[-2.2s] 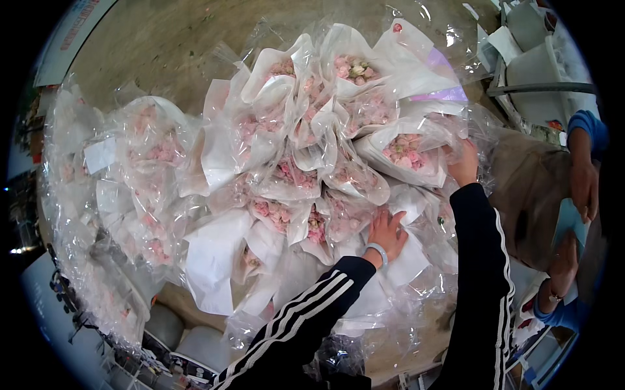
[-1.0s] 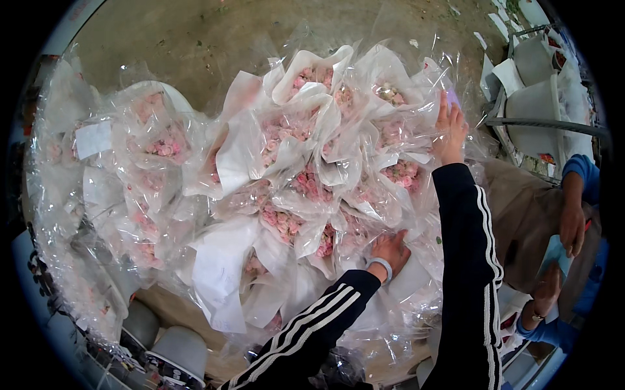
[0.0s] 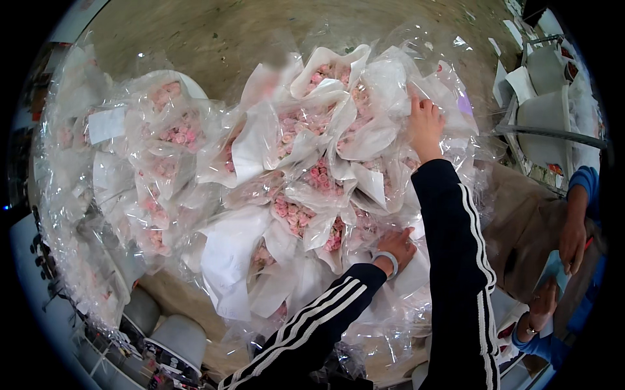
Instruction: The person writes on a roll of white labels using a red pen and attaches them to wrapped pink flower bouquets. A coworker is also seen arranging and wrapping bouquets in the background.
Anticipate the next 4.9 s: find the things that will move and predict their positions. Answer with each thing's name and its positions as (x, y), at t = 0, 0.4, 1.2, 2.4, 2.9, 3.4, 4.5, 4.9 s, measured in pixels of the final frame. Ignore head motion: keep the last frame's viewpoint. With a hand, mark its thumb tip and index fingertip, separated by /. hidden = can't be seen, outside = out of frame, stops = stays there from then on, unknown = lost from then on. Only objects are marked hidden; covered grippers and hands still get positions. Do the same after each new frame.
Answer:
bucket of wrapped pink bouquets: (330, 187) (327, 188) (320, 200) (301, 200) (293, 200) (274, 197) (305, 184) (335, 187)
right hand: (411, 121)/(413, 88) (354, 201)/(361, 169) (354, 185)/(349, 176) (276, 260)/(290, 225) (284, 265)/(291, 235) (239, 238)/(254, 191) (266, 189)/(257, 171) (296, 124)/(291, 92)

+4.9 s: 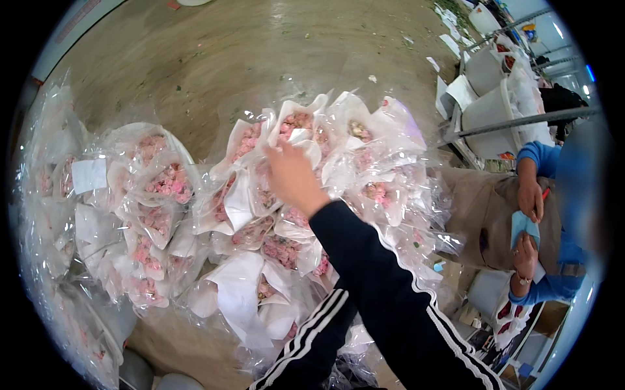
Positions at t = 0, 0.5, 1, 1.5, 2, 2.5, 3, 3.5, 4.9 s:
bucket of wrapped pink bouquets: (312, 219) (353, 244) (353, 244) (353, 244) (353, 244) (353, 244) (321, 249) (307, 228) (320, 231)
left hand: (381, 257)/(377, 241) (350, 295)/(351, 285) (363, 291)/(357, 279) (364, 312)/(350, 289) (351, 295)/(338, 281) (240, 345)/(246, 345) (276, 321)/(286, 315) (273, 314)/(283, 307) (154, 322)/(156, 319)
right hand: (276, 172)/(268, 146) (338, 343)/(342, 332) (322, 331)/(319, 325) (366, 330)/(366, 323) (373, 302)/(373, 289) (389, 312)/(397, 297) (366, 334)/(352, 332) (360, 293)/(352, 290) (231, 369)/(228, 368)

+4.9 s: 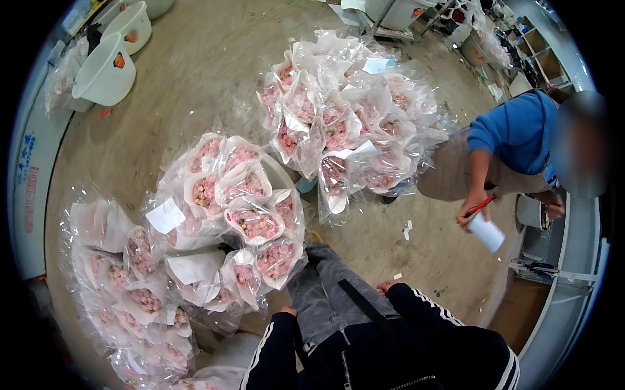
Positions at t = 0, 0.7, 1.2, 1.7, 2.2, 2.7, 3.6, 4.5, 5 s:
roll of white labels: (486, 232) (426, 279) (387, 310) (290, 297) (299, 293) (272, 255) (277, 265) (312, 247) (368, 234)
red pen: (479, 206) (479, 206) (479, 206) (479, 206) (425, 211) (357, 216) (295, 195) (319, 213) (370, 200)
left hand: (292, 309)/(292, 308) (280, 294)/(282, 292) (297, 323)/(301, 306) (287, 315)/(302, 304) (282, 305)/(309, 301) (245, 264)/(247, 248) (285, 326)/(283, 318) (350, 283)/(327, 259) (409, 252)/(391, 240)
right hand: (378, 284)/(376, 287) (459, 289)/(432, 283) (399, 349)/(381, 332) (385, 349)/(404, 348) (431, 350)/(428, 343) (324, 238)/(309, 221) (285, 277)/(291, 260) (386, 222)/(400, 206) (423, 211)/(432, 197)

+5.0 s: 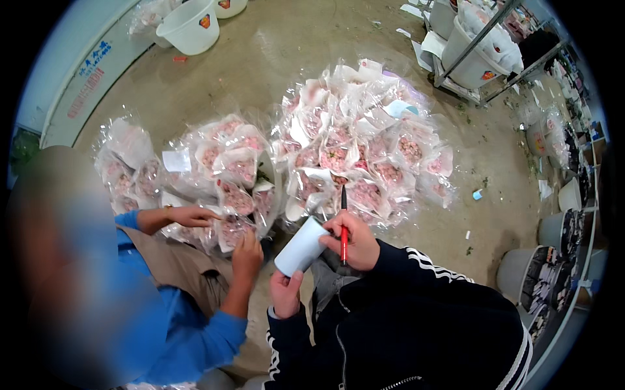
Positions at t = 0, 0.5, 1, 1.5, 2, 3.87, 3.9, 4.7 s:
roll of white labels: (301, 248) (378, 232) (422, 210) (427, 198) (415, 196) (381, 186) (379, 187) (377, 223)
red pen: (344, 230) (411, 230) (450, 210) (453, 199) (447, 157) (431, 144) (427, 143) (415, 157)
left hand: (299, 271)/(294, 254) (375, 249)/(374, 241) (418, 218)/(416, 217) (424, 203)/(423, 204) (415, 201)/(413, 203) (355, 221)/(364, 195) (349, 224)/(361, 197) (381, 254)/(361, 240)
right hand: (323, 242)/(339, 236) (397, 229)/(408, 225) (439, 204)/(446, 202) (442, 196)/(450, 191) (438, 141)/(441, 144) (415, 135)/(397, 126) (409, 143)/(391, 132) (402, 192)/(400, 170)

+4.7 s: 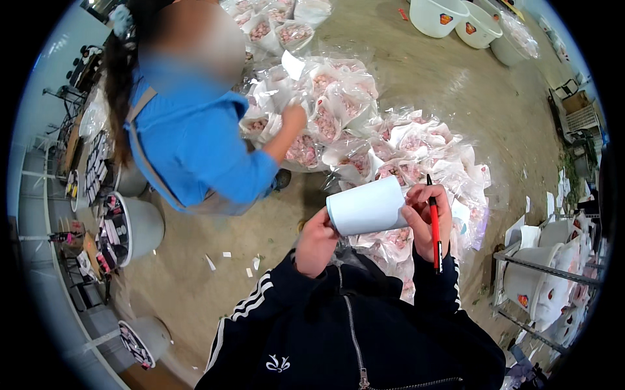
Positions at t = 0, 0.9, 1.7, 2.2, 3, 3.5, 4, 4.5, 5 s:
roll of white labels: (366, 207) (286, 284) (305, 253) (300, 235) (315, 263) stops
red pen: (435, 225) (326, 335) (369, 264) (398, 280) (358, 331) (356, 336) (360, 333) (367, 324) (373, 316)
left hand: (338, 229)/(343, 205) (291, 305)/(291, 290) (313, 284)/(307, 256) (296, 267)/(300, 252) (314, 299)/(311, 284) (315, 303)/(313, 290) (314, 302)/(310, 289) (317, 299)/(314, 290) (317, 295)/(314, 286)
right hand: (404, 212)/(421, 199) (278, 310)/(299, 312) (339, 224)/(361, 223) (408, 255)/(400, 207) (303, 304)/(323, 312) (303, 302)/(322, 318) (308, 302)/(326, 317) (317, 292)/(335, 306) (319, 286)/(336, 301)

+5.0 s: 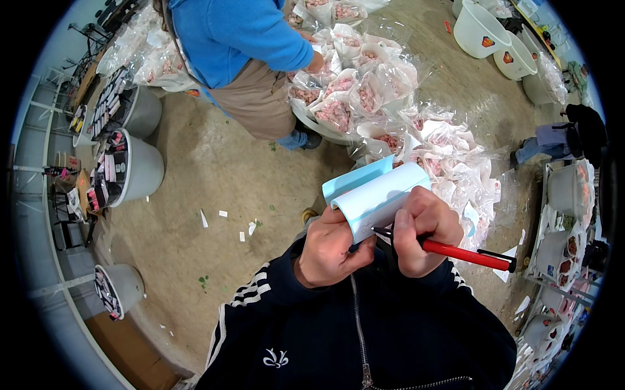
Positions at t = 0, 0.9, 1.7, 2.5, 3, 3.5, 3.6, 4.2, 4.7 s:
roll of white labels: (379, 200) hidden (379, 204) (379, 205) (363, 203) (397, 237) (408, 241) (460, 219) (435, 198)
red pen: (449, 250) (463, 241) (459, 245) (465, 248) (461, 235) (464, 302) (472, 305) (493, 254) (466, 232)
right hand: (393, 215)/(413, 231) (415, 204)/(435, 224) (415, 205)/(432, 226) (424, 203)/(440, 226) (427, 206)/(436, 226) (449, 265)/(446, 287) (460, 269)/(456, 288) (489, 228)/(493, 223) (445, 214)/(468, 213)

